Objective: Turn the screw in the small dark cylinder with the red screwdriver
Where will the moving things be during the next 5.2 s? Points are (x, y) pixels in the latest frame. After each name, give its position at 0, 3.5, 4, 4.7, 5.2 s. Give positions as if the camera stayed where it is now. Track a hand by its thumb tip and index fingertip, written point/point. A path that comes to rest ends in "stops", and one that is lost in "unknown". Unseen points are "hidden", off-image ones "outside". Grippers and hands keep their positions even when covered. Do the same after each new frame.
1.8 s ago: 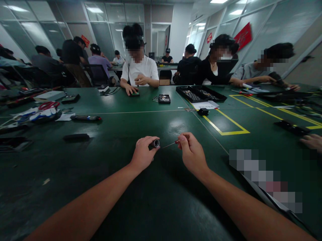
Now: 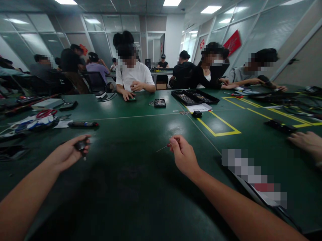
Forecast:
small dark cylinder with silver rim: (80, 145) hidden hidden (116, 146) (154, 153)
red screwdriver: (168, 146) (168, 147) (167, 147) (171, 139) (177, 146)
right hand: (172, 140)/(169, 143) (170, 140)/(168, 144) (169, 141)/(168, 145) (174, 139)/(173, 136) (184, 137)/(182, 139)

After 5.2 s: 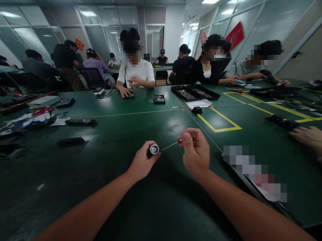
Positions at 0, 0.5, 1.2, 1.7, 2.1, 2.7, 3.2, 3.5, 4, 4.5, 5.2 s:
red screwdriver: (176, 143) (168, 144) (166, 148) (166, 145) (164, 142) (166, 142) (165, 141) (165, 146) stops
right hand: (183, 132)/(181, 135) (169, 141)/(169, 141) (172, 143)/(167, 144) (170, 137)/(166, 145) (168, 137)/(165, 138) (170, 138)/(166, 136) (171, 137)/(168, 136) (171, 138)/(165, 145) (170, 137)/(165, 145) (167, 139)/(164, 140) (167, 138)/(163, 142)

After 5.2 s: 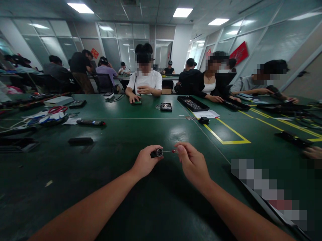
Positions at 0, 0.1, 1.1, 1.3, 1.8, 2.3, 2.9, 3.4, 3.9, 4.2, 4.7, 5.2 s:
right hand: (178, 145)/(173, 148) (178, 146)/(172, 151) (176, 147)/(173, 146) (177, 147)/(172, 152) (184, 139)/(181, 145) (185, 139)/(181, 143) (175, 149)/(172, 148) (177, 146)/(174, 146) (177, 145)/(176, 146) (180, 146)/(174, 150) (181, 145)/(175, 150) (179, 147)/(174, 145)

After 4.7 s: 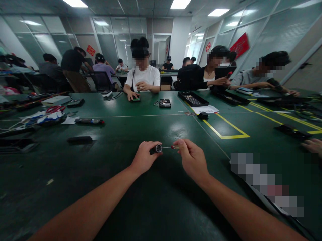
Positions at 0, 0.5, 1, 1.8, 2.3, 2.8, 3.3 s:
small dark cylinder with silver rim: (156, 149) (156, 149) (155, 147) (156, 147) (155, 147) (154, 146) (165, 163)
red screwdriver: (173, 147) (172, 146) (177, 142) (173, 144) (172, 143) (177, 139) (180, 137)
left hand: (161, 153)/(162, 144) (160, 152)/(161, 144) (158, 149)/(159, 141) (160, 152)/(161, 143) (159, 150)/(161, 142) (157, 149)/(159, 143) (165, 165)/(169, 158)
right hand: (179, 141)/(173, 146) (177, 142)/(173, 141) (183, 135)/(182, 140) (181, 138)/(174, 143) (180, 138)/(175, 141) (186, 134)/(182, 137) (189, 133)/(186, 136)

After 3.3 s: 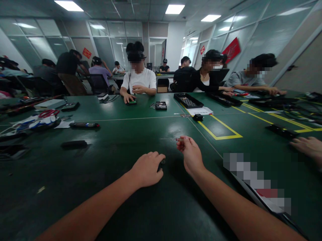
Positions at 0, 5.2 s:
red screwdriver: (175, 139) (168, 146)
right hand: (184, 134)/(180, 138) (173, 138)/(171, 143)

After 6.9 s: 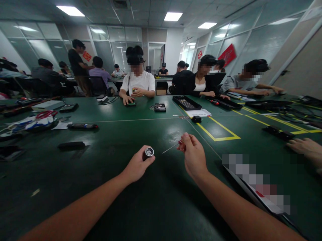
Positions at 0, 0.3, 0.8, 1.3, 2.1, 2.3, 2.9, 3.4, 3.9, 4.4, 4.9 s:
red screwdriver: (177, 144) (170, 147) (165, 152) (165, 153) (167, 149) (170, 146) (167, 150) stops
right hand: (184, 132)/(181, 139) (180, 138)/(176, 140) (169, 150)/(166, 149) (170, 150)/(166, 146) (174, 143)/(170, 145) (177, 138)/(175, 143) (172, 144)/(169, 147) stops

